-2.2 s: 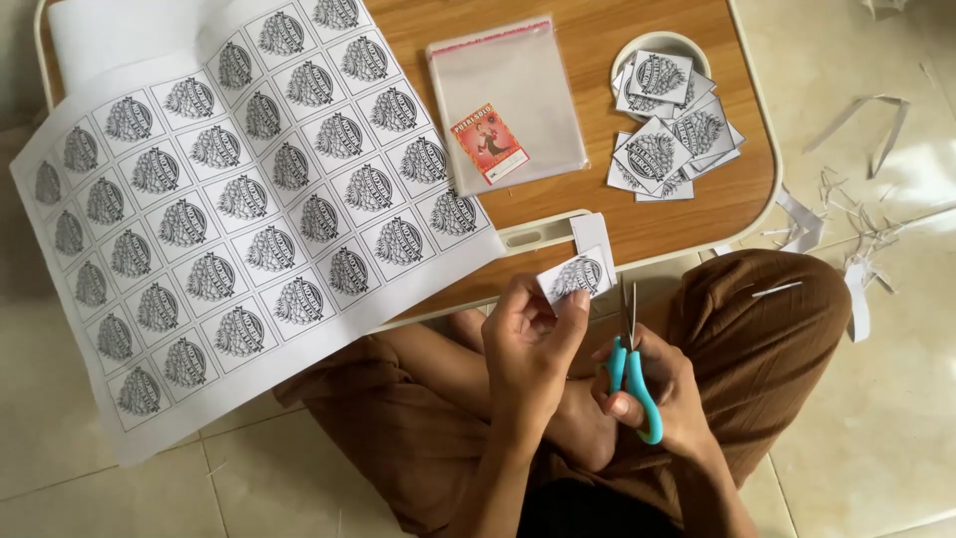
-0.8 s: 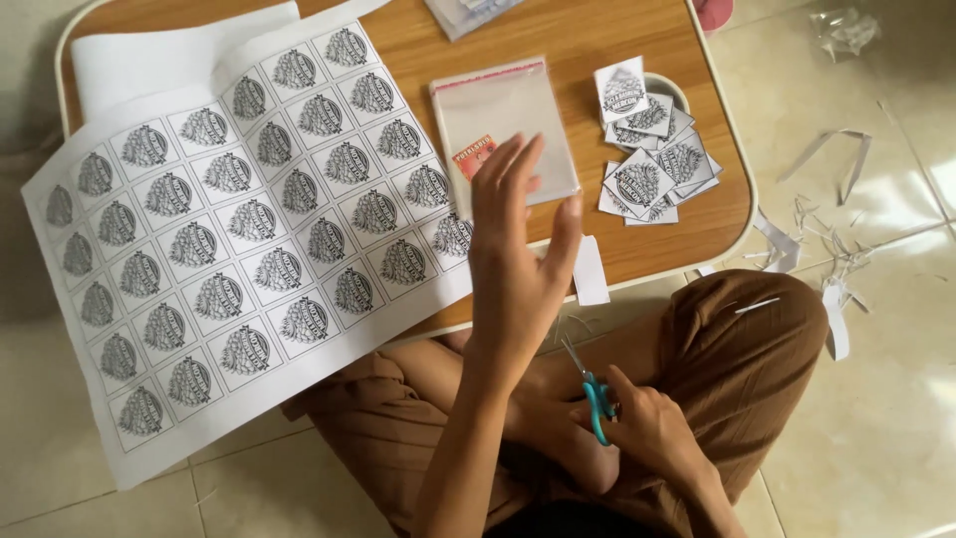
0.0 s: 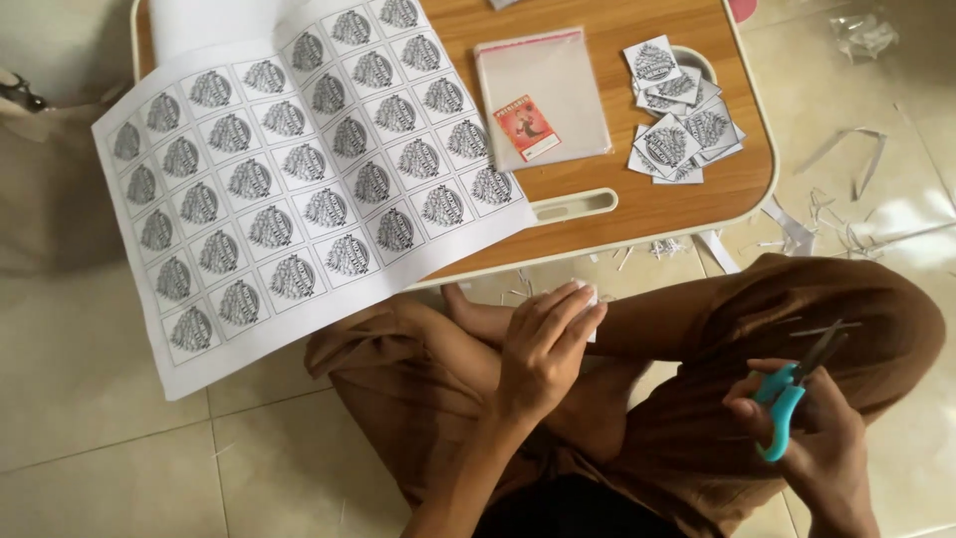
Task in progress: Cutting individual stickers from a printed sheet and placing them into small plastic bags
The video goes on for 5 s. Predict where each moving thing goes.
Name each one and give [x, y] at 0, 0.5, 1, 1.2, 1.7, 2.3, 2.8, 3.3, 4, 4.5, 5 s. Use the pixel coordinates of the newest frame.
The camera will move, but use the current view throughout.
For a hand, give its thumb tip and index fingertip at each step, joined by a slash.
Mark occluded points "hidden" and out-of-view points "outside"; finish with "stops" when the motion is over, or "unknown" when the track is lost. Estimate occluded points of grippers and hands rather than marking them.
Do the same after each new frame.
teal-handled scissors: [787, 392] [876, 417] [941, 393] outside [668, 335] [676, 335] [862, 283] hidden hidden hidden hidden
pack of clear plastic bags: [542, 97] [542, 97] [542, 97] [542, 97] [542, 97] [542, 97] [542, 97] [542, 97] [519, 104] [503, 121] [517, 118]
left hand: [587, 318]/[600, 303] [559, 345]/[557, 305] [566, 308]/[562, 281] [592, 320]/[590, 298] [660, 381]/[643, 375] [666, 370]/[658, 359] [669, 352]/[656, 336] [574, 316]/[578, 300] [516, 299]/[517, 281] [525, 285]/[528, 267] [523, 280]/[516, 255]
right hand: [732, 416]/[759, 369] [817, 411]/[856, 369] unknown

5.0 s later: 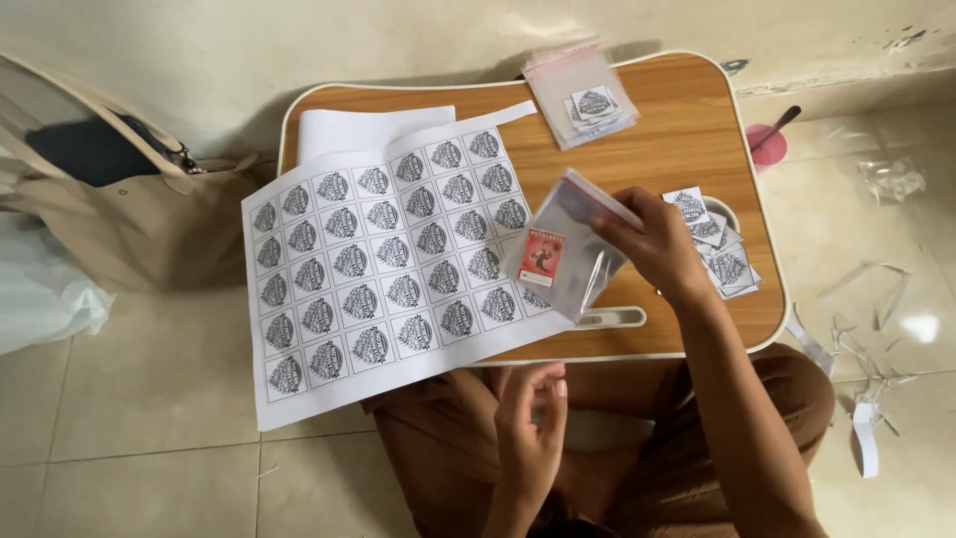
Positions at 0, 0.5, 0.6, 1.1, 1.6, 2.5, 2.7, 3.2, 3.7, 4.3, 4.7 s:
pack of clear plastic bags: [575, 247] [633, 309] [624, 358] [596, 327] [594, 365] [625, 382] [604, 367] [600, 368] [588, 371] [569, 342] [580, 331]
left hand: [565, 386]/[562, 365] [497, 328]/[606, 317] [503, 325]/[598, 309] [555, 384]/[554, 325] [565, 386]/[566, 356] [595, 406]/[595, 358] [581, 399]/[573, 349] [585, 398]/[579, 351] [568, 388]/[564, 360] [551, 337]/[558, 338] [565, 300]/[562, 309]
right hand: [597, 225]/[601, 217] [691, 351]/[696, 342] [691, 396]/[695, 385] [682, 357]/[694, 310] [680, 343]/[688, 331] [721, 292]/[708, 297] [692, 321]/[696, 327] [650, 304]/[658, 317] [640, 308]/[659, 300] [634, 347]/[622, 326] [638, 350]/[628, 345]

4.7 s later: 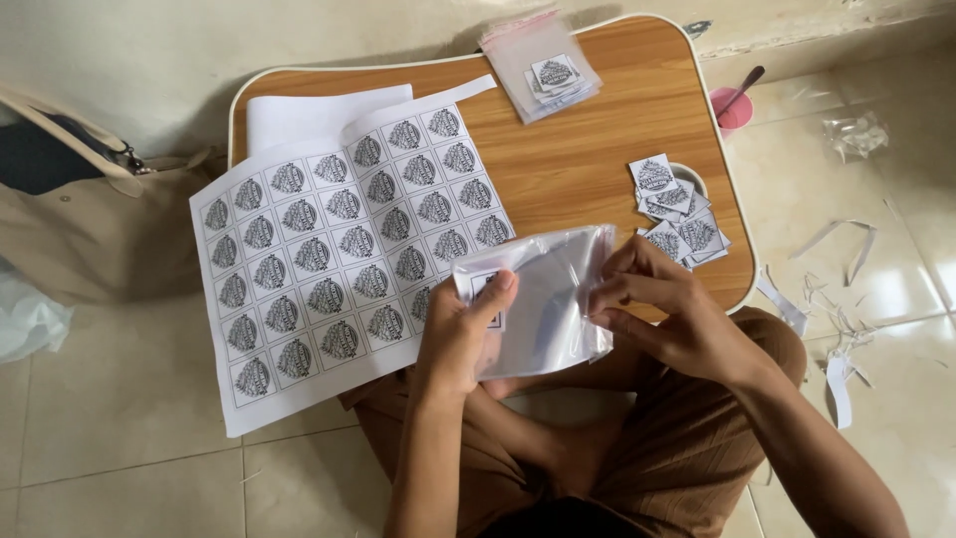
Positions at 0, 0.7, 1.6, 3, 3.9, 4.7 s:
pack of clear plastic bags: [535, 302] [540, 298] [536, 285] [540, 288] [533, 300] [539, 280]
left hand: [517, 271]/[517, 282] [528, 266]/[527, 287] [501, 250]/[500, 269] [517, 278]/[512, 274] [493, 291]/[490, 285] [619, 291]/[589, 324]
right hand: [594, 316]/[583, 312] [594, 318]/[591, 301] [648, 305]/[649, 294] [610, 278]/[624, 280] [630, 277]/[639, 248] [605, 294]/[594, 297]

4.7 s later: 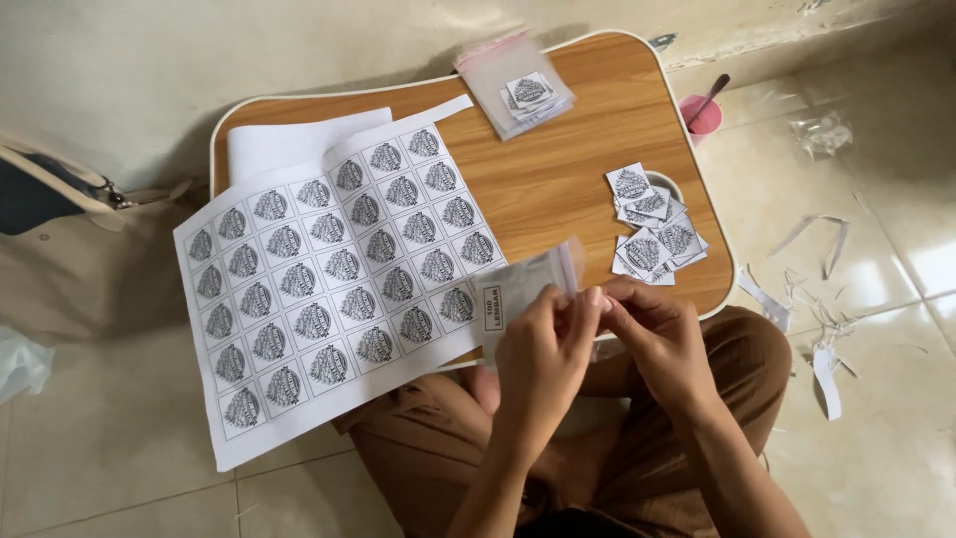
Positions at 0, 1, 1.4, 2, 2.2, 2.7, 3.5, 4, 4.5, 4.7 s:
pack of clear plastic bags: [526, 291] [533, 286] [538, 284] [510, 290] [494, 298] [504, 287] [534, 295] [581, 316] [587, 324] [591, 328]
thin adhesive seal strip: hidden hidden [579, 310] [621, 305] [660, 300] [843, 350] hidden hidden hidden hidden
left hand: [604, 298]/[578, 332] [600, 322]/[587, 316] [562, 316]/[557, 316] [473, 309]/[472, 303] [467, 306]/[466, 303] [479, 309]/[480, 306] [541, 335]/[538, 317] [638, 366]/[623, 363] [527, 367]/[544, 382] [542, 377]/[559, 375]
right hand: [591, 302]/[580, 305] [611, 303]/[604, 309] [594, 314]/[593, 324] [632, 308]/[626, 312] [674, 297]/[663, 297] [829, 331]/[831, 328] [739, 366]/[739, 342] [637, 337]/[653, 304] [661, 337]/[659, 329] [665, 346]/[660, 340]

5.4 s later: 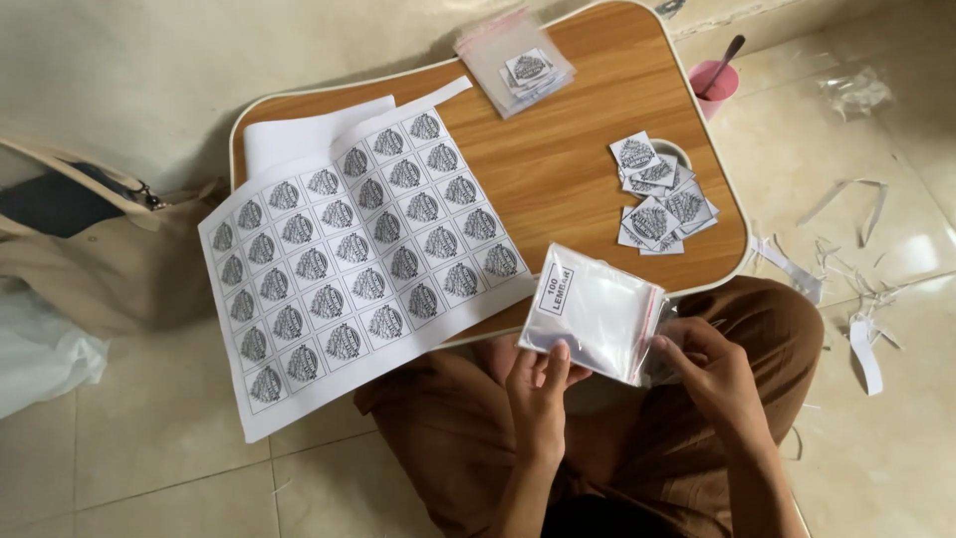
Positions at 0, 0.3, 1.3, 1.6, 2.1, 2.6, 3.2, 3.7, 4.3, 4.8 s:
pack of clear plastic bags: [592, 314] [586, 291] [407, 235] [420, 237] stops
single clear plastic bag: hidden hidden [573, 228] [580, 224] [610, 283] [579, 301] [570, 307] [577, 308] [559, 314] [560, 311]
left hand: [564, 347]/[568, 329] [550, 335]/[550, 311] [384, 268]/[376, 257] [409, 298]/[353, 292] [537, 314]/[614, 301] [536, 308]/[538, 299] [540, 307]/[539, 314] [547, 310]/[548, 307] [508, 301]/[520, 257] [522, 305]/[520, 261]
right hand: [657, 346]/[655, 339] [635, 319]/[642, 309] [622, 223]/[609, 225] [628, 229]/[620, 229] [639, 288]/[628, 285] [654, 303]/[638, 296] [602, 314]/[617, 301] [626, 316]/[611, 302] [581, 345]/[565, 332] [626, 354]/[612, 321]

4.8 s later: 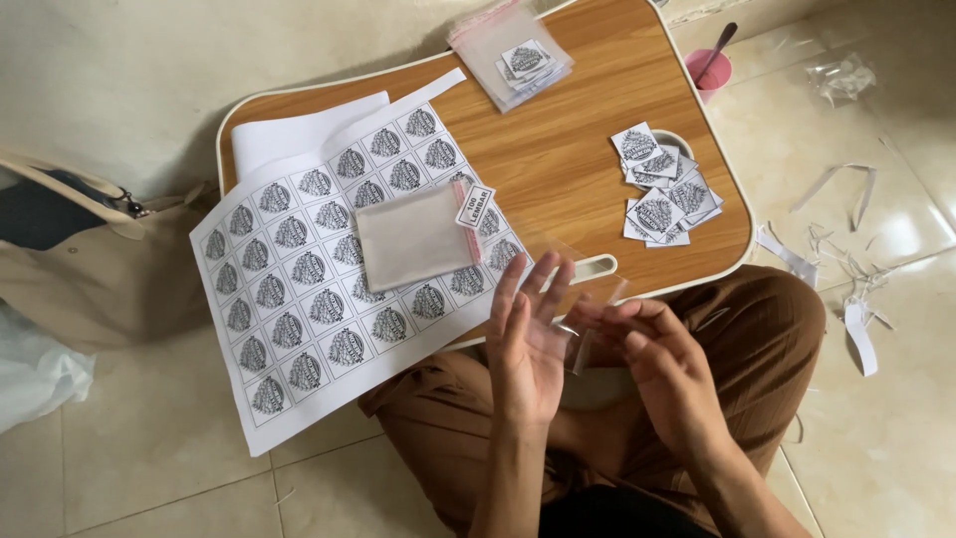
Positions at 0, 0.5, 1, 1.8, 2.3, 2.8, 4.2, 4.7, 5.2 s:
single clear plastic bag: [563, 306] [571, 305] [588, 290] [546, 319] [526, 318] [523, 315] [519, 293] [515, 293] [519, 310]
cut square logo sticker: [656, 214] [656, 214] [656, 214] [656, 214] [656, 214] [654, 214] [561, 295] [559, 287] [534, 309]
left hand: [524, 302]/[521, 257] [539, 309]/[543, 266] [599, 338]/[605, 302] [547, 320]/[552, 277] [499, 304]/[481, 250] [493, 299]/[476, 250] [488, 283]/[470, 241] [499, 287]/[469, 241] [493, 288]/[491, 245]
right hand: [631, 347]/[615, 315] [663, 316]/[586, 287] [684, 302]/[600, 267] [654, 323]/[580, 310] [682, 225]/[692, 214] [665, 226]/[682, 216] [593, 298]/[590, 283] [592, 327]/[579, 287] [570, 373]/[584, 284]

